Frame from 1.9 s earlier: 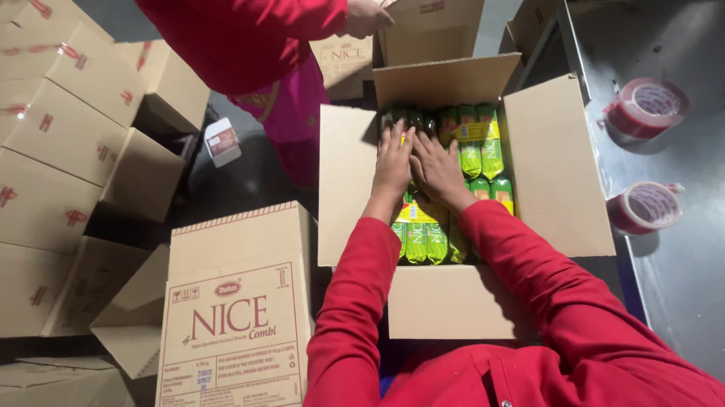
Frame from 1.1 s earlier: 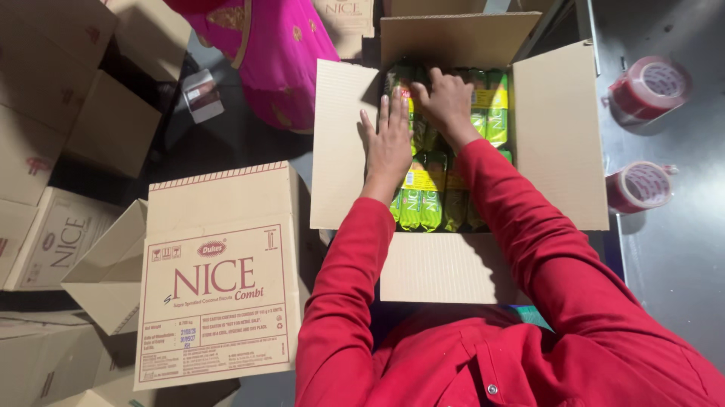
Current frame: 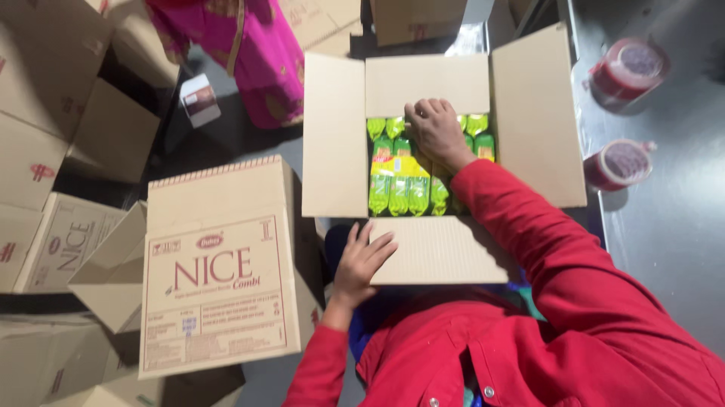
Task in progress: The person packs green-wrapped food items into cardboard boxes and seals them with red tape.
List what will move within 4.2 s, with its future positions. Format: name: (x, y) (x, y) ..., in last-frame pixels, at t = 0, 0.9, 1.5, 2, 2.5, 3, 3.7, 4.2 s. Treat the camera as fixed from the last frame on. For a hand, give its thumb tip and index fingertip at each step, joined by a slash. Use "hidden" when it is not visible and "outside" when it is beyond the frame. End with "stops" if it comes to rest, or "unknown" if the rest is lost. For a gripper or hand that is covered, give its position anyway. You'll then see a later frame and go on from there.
cardboard carton filled with green packets: (431, 138) (425, 144) (438, 146) (466, 136) (450, 138) (460, 141) stops
thin roll of red tape: (617, 165) (617, 165) (617, 165) (617, 165) (616, 146) (459, 141) stops
left hand: (378, 271)/(390, 248) (381, 246)/(361, 238) (401, 238)/(410, 186) (466, 223)/(462, 173) (463, 216)/(476, 180) (484, 220)/(483, 212) (471, 117)/(464, 105) (455, 118)/(446, 112)
right hand: (408, 115)/(409, 105) (396, 154)/(405, 124) (561, 148)/(580, 128) (465, 187)/(480, 154) (598, 142)/(610, 138) (464, 149)/(468, 138) (458, 165)/(464, 156) (462, 167)/(465, 157)

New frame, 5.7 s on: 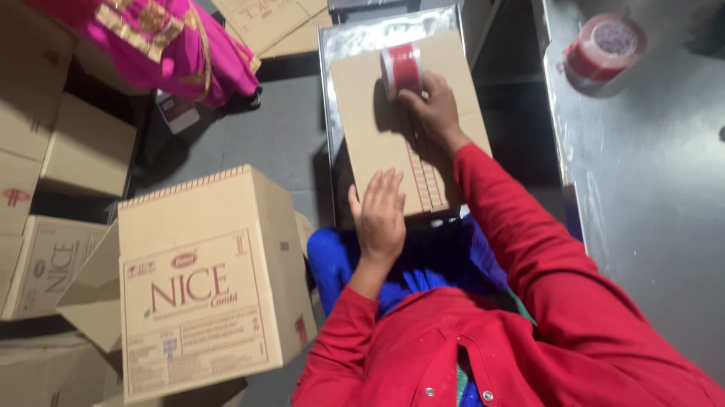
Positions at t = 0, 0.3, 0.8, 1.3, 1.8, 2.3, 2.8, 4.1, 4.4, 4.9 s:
cardboard carton filled with green packets: (410, 124) (410, 130) (405, 145) (415, 138) stops
thin roll of red tape: (402, 71) (419, 144) (432, 241) (439, 247) (433, 247) (428, 243) (433, 256) (469, 242) (546, 179) (634, 210)
left hand: (400, 194)/(400, 175) (396, 219)/(399, 199) (392, 228)/(394, 209) (427, 252)/(425, 233) (427, 233)/(425, 225) (416, 212)/(414, 209) (441, 257)/(439, 251) (454, 227)/(446, 211) (426, 203)/(424, 181) (412, 234)/(399, 214)
right hand: (402, 96)/(406, 84) (418, 129)/(420, 126) (431, 222)/(433, 228) (438, 272)/(443, 266) (445, 247)/(438, 236) (438, 230)/(440, 228) (431, 230)/(417, 224) (460, 267)/(461, 246) (536, 212)/(541, 199) (507, 210)/(524, 187)

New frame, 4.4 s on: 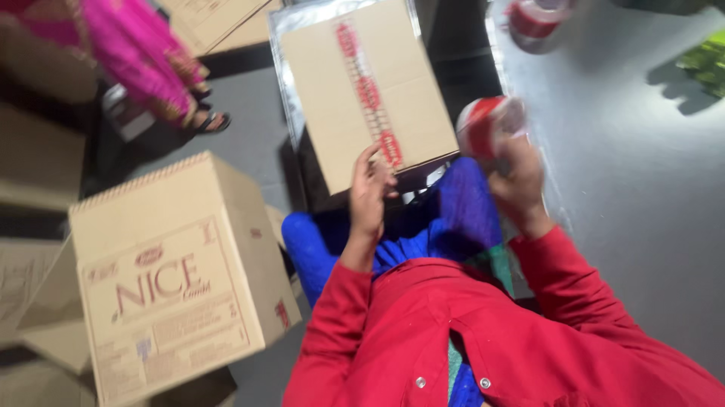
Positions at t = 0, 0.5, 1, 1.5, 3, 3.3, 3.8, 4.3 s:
cardboard carton filled with green packets: (368, 96) (368, 96) (350, 32) outside hidden hidden hidden hidden
thin roll of red tape: (491, 127) (563, 139) stops
open NICE Combi cardboard carton: (179, 280) (179, 280) (179, 280) (179, 280) (204, 114) (343, 77) (346, 79) (350, 93)
left hand: (383, 164)/(380, 145) (376, 202)/(362, 182) (347, 137)/(350, 122) (257, 166)/(220, 144) (123, 220)/(104, 206) (244, 123)/(231, 113) (298, 84)/(271, 40) (298, 137)/(295, 120)
right hand: (487, 162)/(489, 148) (465, 170)/(479, 146) (386, 121)/(382, 113) (352, 125)/(340, 106) (277, 207)/(284, 179) (314, 180)/(315, 150) (428, 89)/(431, 37) (408, 125)/(404, 117)

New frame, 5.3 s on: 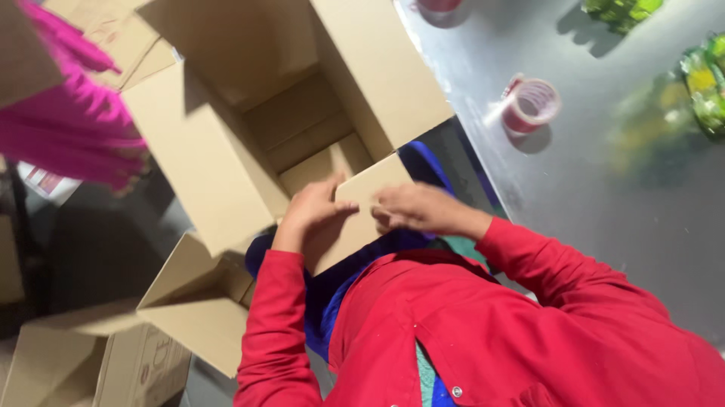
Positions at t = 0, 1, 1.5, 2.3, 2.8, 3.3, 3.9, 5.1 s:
open NICE Combi cardboard carton: (294, 124) (286, 111) (294, 113) (293, 111) (293, 111) (293, 111) (293, 111) (290, 116)
green biscuit multipack with yellow band: hidden hidden outside (633, 120) (593, 147) (559, 173) (389, 125) (303, 178)
green biscuit multipack with yellow band: hidden hidden hidden (705, 175) (622, 223) (609, 207) (509, 98) (343, 161)
left hand: (353, 208)/(339, 174) (341, 198)/(344, 180) (351, 201)/(350, 179) (540, 169)/(570, 149) (584, 179)/(602, 153) (564, 186)/(547, 141) (364, 150)/(332, 122) (353, 220)/(341, 189)

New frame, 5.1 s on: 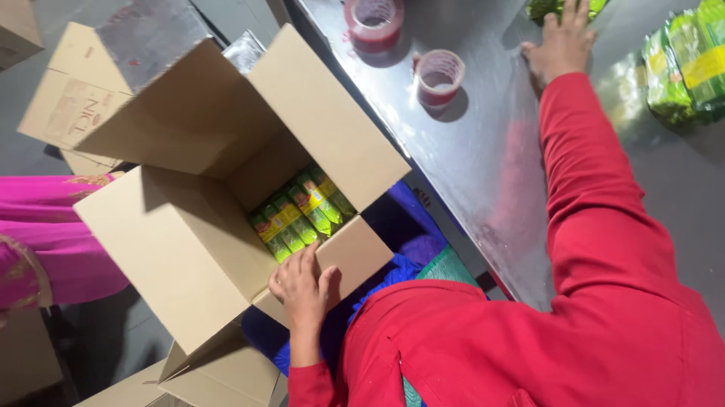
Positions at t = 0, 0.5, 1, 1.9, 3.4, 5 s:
open NICE Combi cardboard carton: (249, 187) (260, 196) (264, 191) (264, 191) (221, 199) (260, 180)
green biscuit multipack with yellow band: (564, 9) (564, 163) (564, 163) (510, 158) (246, 183) (246, 183)
green biscuit multipack with yellow band: (691, 59) (704, 76) (684, 159) (621, 143) (267, 156) (289, 158)
green biscuit multipack with yellow band: hidden hidden outside outside hidden (662, 113)
left hand: (334, 269)/(314, 244) (349, 269)/(331, 240) (501, 230)/(508, 196) (467, 202)/(447, 167) (239, 254)/(224, 243) (244, 249)/(235, 240)
right hand: (524, 43)/(555, 6) (684, 86)/outside outside (574, 186)/(686, 162) (269, 207)/(245, 175) (618, 112)/(650, 100)

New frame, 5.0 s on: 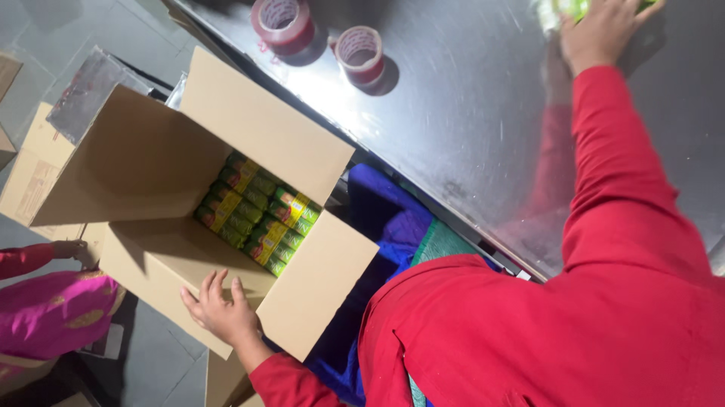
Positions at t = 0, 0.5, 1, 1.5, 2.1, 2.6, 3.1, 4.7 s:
green biscuit multipack with yellow band: (595, 9) (518, 31) (510, 33) (505, 27) (481, 43) (431, 152) (431, 152) (86, 367)
green biscuit multipack with yellow band: hidden hidden hidden hidden hidden hidden (490, 0) (210, 207)
left hand: (237, 280)/(225, 274) (239, 277)/(228, 270) (247, 200)/(233, 189) (277, 209)/(268, 201) (276, 210)/(268, 201) (270, 209)/(263, 201) (280, 193)/(279, 174) (187, 316)/(127, 341)
right hand: (562, 20)/outside (490, 68)/(506, 31) (494, 61)/(509, 27) (496, 58)/(512, 20) (493, 57)/(511, 21) (542, 53)/(546, 46) (467, 19)/outside (256, 235)/(253, 173)

